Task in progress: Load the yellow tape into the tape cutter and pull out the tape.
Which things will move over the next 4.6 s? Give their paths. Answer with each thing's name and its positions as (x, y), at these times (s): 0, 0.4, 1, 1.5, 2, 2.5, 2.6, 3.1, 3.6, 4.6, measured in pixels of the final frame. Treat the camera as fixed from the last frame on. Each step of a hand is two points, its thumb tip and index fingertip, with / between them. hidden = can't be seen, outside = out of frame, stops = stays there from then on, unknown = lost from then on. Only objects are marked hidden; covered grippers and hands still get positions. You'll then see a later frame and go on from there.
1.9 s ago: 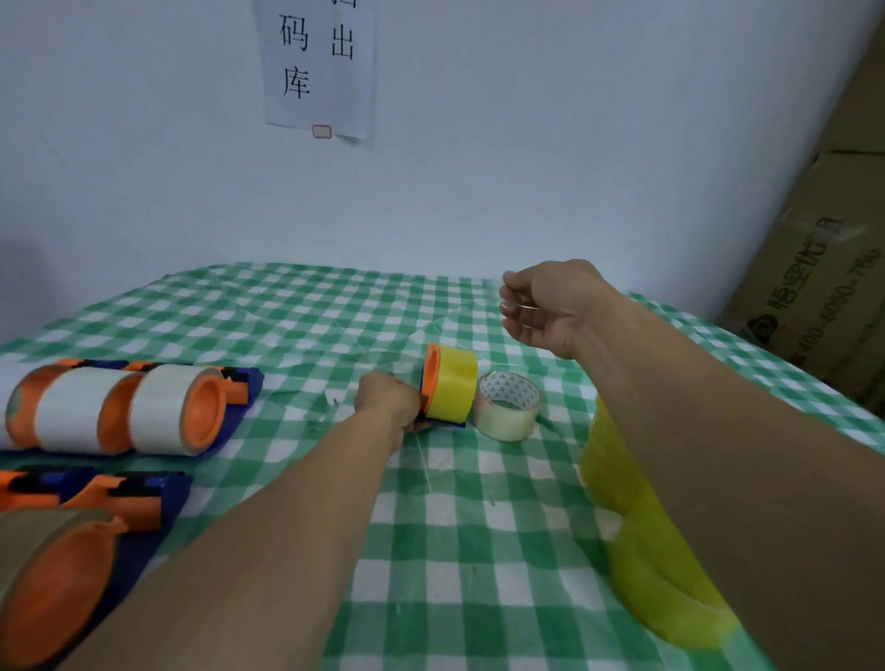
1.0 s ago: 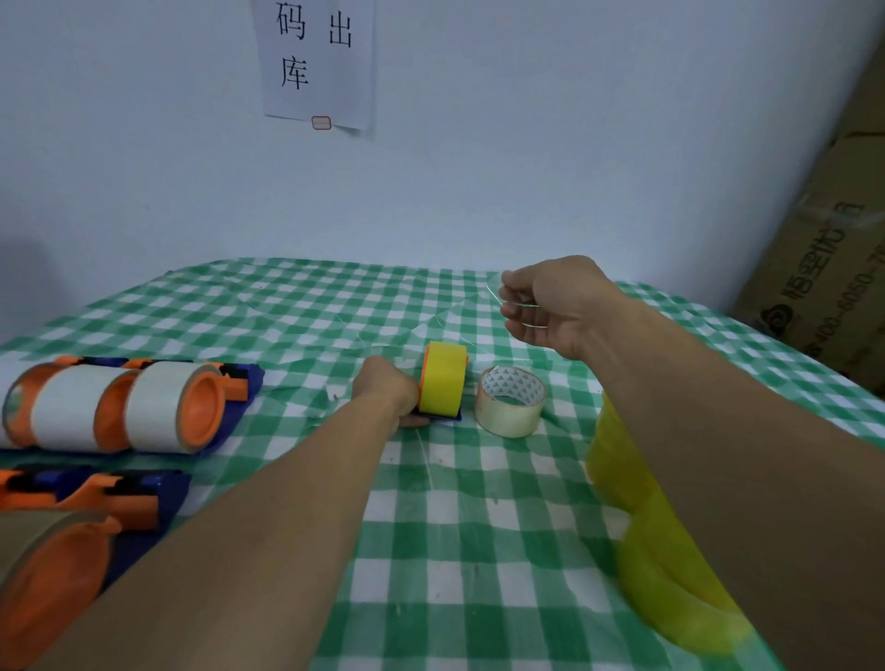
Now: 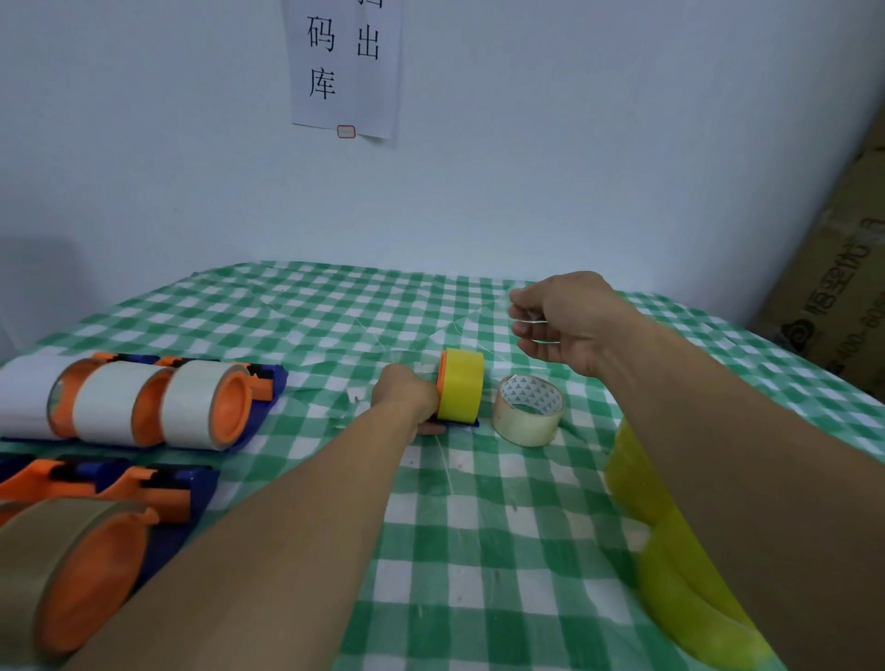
small scrap of clear tape: (516, 304) (498, 333) (455, 410) (432, 411) (417, 419) (422, 414) (421, 418) (425, 425) (425, 434) (438, 432)
left hand: (425, 397)/(426, 392) (448, 312)/(460, 330) (447, 417)/(452, 419) (416, 415)/(427, 419) (410, 410)/(418, 414) (421, 426)/(424, 423) (417, 426)/(420, 421) (421, 431)/(429, 429) (417, 443)/(422, 434) (425, 436)/(429, 431)
right hand: (514, 299)/(516, 302) (493, 321)/(496, 324) (455, 394)/(466, 400) (445, 419)/(436, 408) (429, 422)/(419, 414) (430, 428)/(428, 419) (430, 433)/(421, 421) (431, 426)/(437, 419) (429, 440)/(414, 434) (434, 430)/(440, 440)

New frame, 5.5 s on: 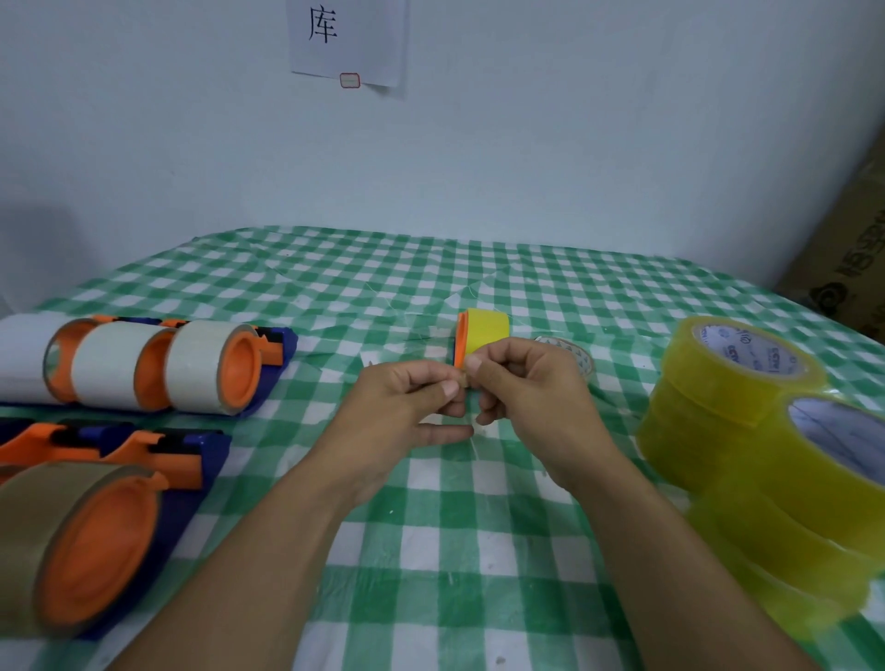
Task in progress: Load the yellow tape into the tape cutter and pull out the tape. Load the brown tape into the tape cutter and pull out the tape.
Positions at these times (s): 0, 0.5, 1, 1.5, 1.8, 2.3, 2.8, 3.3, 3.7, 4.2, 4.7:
orange and blue tape cutter: (127, 509) (127, 509) (127, 509) (127, 509) (127, 509) (127, 509) (127, 509) (127, 509) (127, 509) (125, 546) (136, 580)
small scrap of clear tape: (463, 374) (452, 376) (479, 384) (536, 473) (580, 530) (606, 556) (634, 585) (659, 610) stops
left hand: (454, 389)/(470, 390) (452, 382)/(449, 380) (467, 397)/(470, 387) (540, 497)/(544, 477) (587, 563)/(585, 549) (561, 537)/(556, 539) (541, 531)/(542, 536) (424, 456)/(426, 467) (251, 366)/(244, 372) (74, 318)/(51, 336) (63, 277)/(53, 282)
right hand: (471, 360)/(466, 376) (459, 373)/(453, 380) (481, 394)/(482, 385) (551, 508)/(545, 496) (592, 553)/(600, 559) (645, 584)/(651, 597) (666, 561)/(657, 593) (488, 481)/(516, 494) (258, 449)/(287, 467) (35, 497)/(109, 480) (62, 468)/(85, 447)

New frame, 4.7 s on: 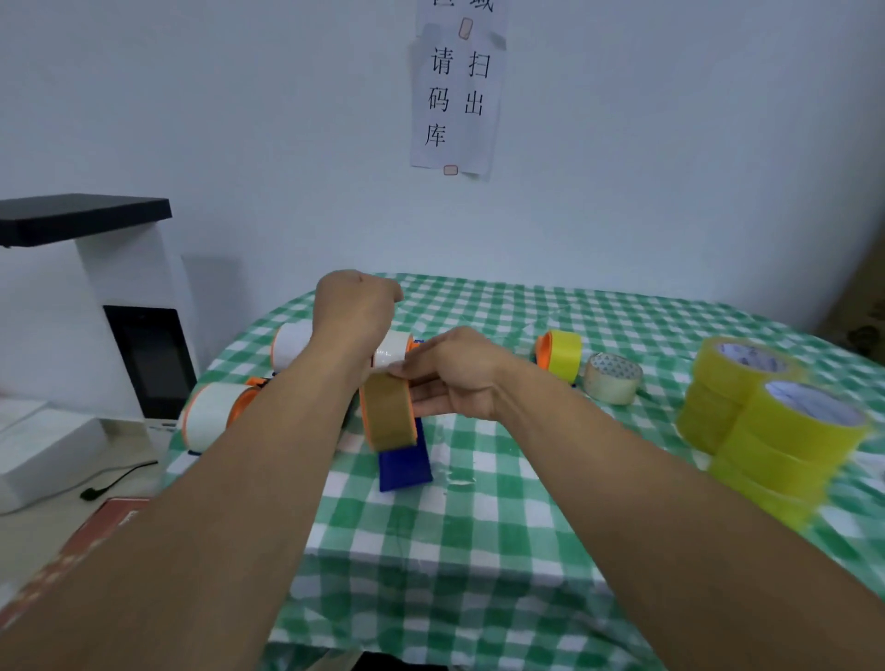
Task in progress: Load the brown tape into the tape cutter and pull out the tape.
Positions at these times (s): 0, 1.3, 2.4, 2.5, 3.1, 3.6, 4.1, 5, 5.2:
orange and blue tape cutter: (402, 445) (545, 291) (529, 311) (529, 310) (525, 304) (523, 306) (518, 301) (523, 309) (501, 299)
brown tape roll: (389, 411) (540, 333) (532, 352) (532, 352) (531, 345) (529, 348) (544, 345) (556, 350) (589, 333)
left hand: (395, 295)/(394, 297) (529, 298)/(559, 315) (522, 321)/(545, 331) (524, 322)/(546, 331) (529, 314)/(536, 328) (504, 317)/(528, 327) (500, 308)/(519, 326) (503, 310)/(516, 334) (495, 300)/(504, 323)
right hand: (395, 377)/(398, 371) (563, 296)/(546, 323) (543, 326)/(529, 338) (543, 327)/(530, 337) (554, 312)/(526, 330) (525, 366)/(530, 321) (546, 320)/(540, 333) (552, 335)/(549, 328) (585, 314)/(580, 314)

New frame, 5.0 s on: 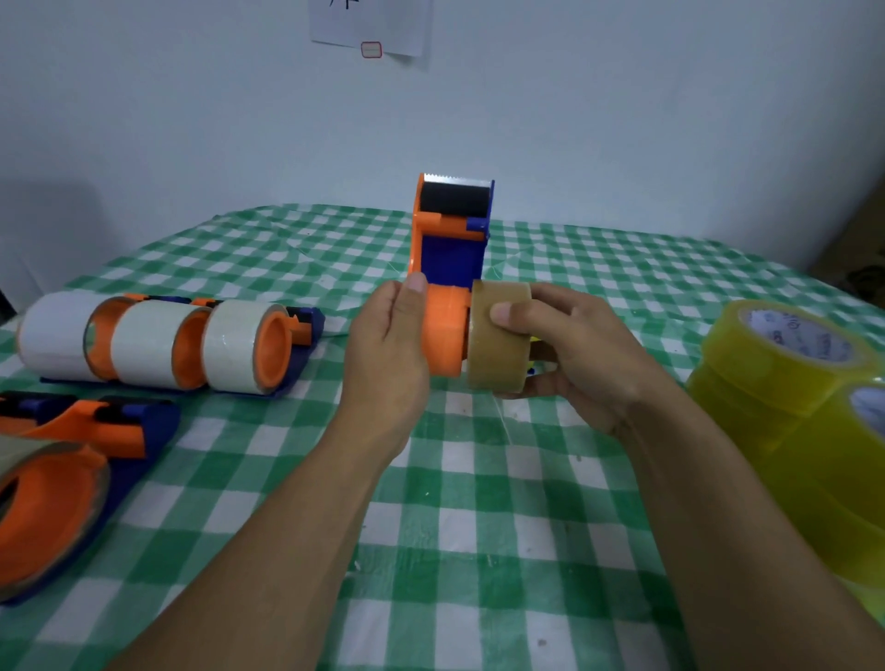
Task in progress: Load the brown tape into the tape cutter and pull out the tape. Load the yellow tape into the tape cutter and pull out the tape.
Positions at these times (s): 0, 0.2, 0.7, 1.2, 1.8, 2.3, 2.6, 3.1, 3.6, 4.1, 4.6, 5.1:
orange and blue tape cutter: (449, 266) (413, 248) (448, 282) (440, 285) (432, 287) (465, 288) (488, 296) (556, 332) (553, 341) (497, 309) (460, 256) (446, 232)
brown tape roll: (499, 336) (555, 307) (594, 297) (591, 319) (590, 328) (596, 331) (604, 324) stops
yellow tape roll: (846, 445) (846, 445) (846, 445) (846, 445) (846, 445) (852, 442) (855, 441) (860, 438) (851, 403) (562, 357) (515, 323) (487, 296)
left hand: (408, 270)/(434, 311) (389, 254)/(418, 290) (442, 284)/(455, 305) (452, 300)/(452, 301) (446, 302)/(443, 303) (487, 312)/(475, 308) (528, 308)/(519, 324) (603, 344)/(584, 354) (600, 345)/(586, 361) (516, 294)/(507, 328) (545, 255)/(518, 282) (490, 252)/(487, 256)
right hand: (492, 312)/(490, 298) (550, 274)/(541, 272) (559, 262)/(594, 258) (552, 310)/(599, 297) (554, 319)/(600, 304) (574, 299)/(614, 283) (664, 317)/(719, 303) (790, 403)/(874, 389) (832, 364)/outside (604, 333)/(623, 306) (549, 251)/(537, 314) (510, 233)/(486, 280)

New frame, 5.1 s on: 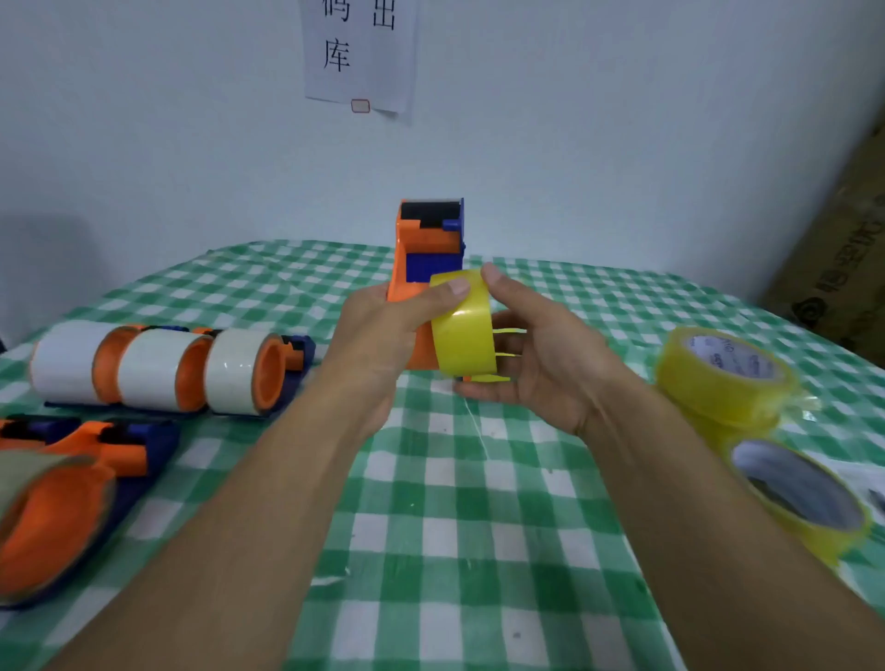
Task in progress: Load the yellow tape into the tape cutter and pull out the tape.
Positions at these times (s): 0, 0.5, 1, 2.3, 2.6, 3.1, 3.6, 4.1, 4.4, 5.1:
orange and blue tape cutter: (426, 270) (429, 293) (411, 290) (439, 303) (438, 307) (439, 305) (436, 305) (440, 313) (442, 320) (435, 320)
yellow tape roll: (463, 324) (440, 355) (425, 345) (432, 366) (432, 369) (432, 368) (433, 368) (435, 375) (440, 384) (445, 390)
left hand: (462, 287)/(461, 290) (447, 331)/(460, 321) (450, 332)/(450, 348) (424, 356)/(456, 340) (425, 360)/(449, 343) (422, 358)/(441, 354) (413, 331)/(450, 355) (393, 304)/(477, 358) (418, 315)/(482, 375) (432, 340)/(453, 370)
right hand: (479, 271)/(460, 310) (451, 314)/(430, 336) (465, 331)/(418, 344) (441, 342)/(436, 355) (438, 386)/(436, 322) (435, 407)/(435, 329) (430, 374)/(431, 329) (438, 351)/(435, 349) (444, 351)/(442, 362) (442, 326)/(442, 334)

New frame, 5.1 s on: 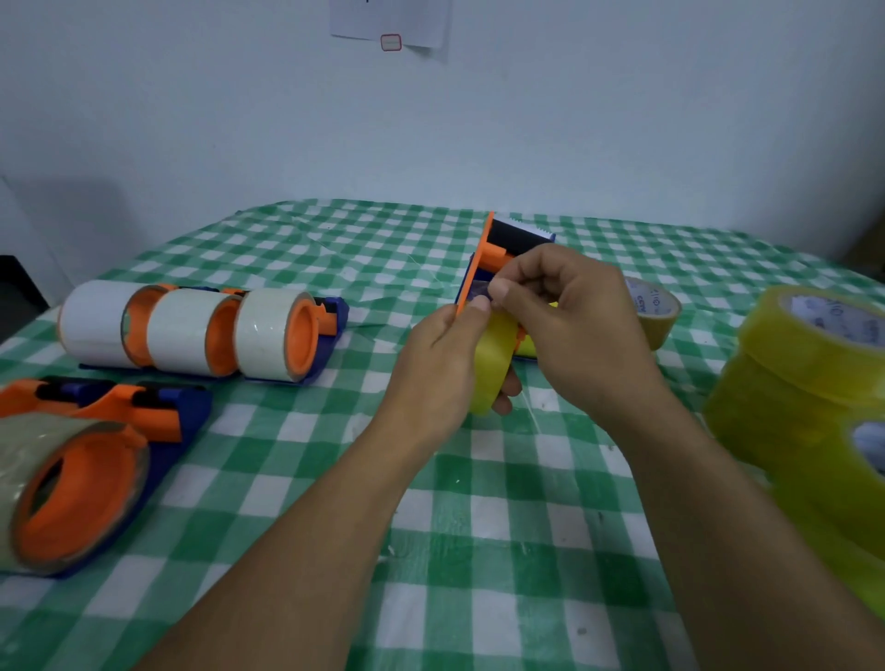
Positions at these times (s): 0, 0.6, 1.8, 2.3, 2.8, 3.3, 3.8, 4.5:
orange and blue tape cutter: (487, 277) (479, 270) (491, 288) (488, 284) (493, 287) (474, 290) (473, 291) (471, 302)
yellow tape roll: (492, 357) (491, 353) (483, 355) (479, 354) (476, 358) (469, 356) (467, 358) (463, 368)
left hand: (483, 299)/(506, 334) (474, 295)/(503, 323) (482, 318)/(500, 329) (493, 305)/(506, 326) (484, 299)/(512, 324) (458, 287)/(500, 309) (459, 276)/(503, 314) (464, 291)/(503, 331)
right hand: (496, 283)/(496, 292) (479, 297)/(490, 296) (494, 225)/(509, 240) (497, 203)/(509, 220) (508, 202)/(519, 216) (459, 210)/(476, 220) (468, 212)/(487, 222) (480, 221)/(503, 224)

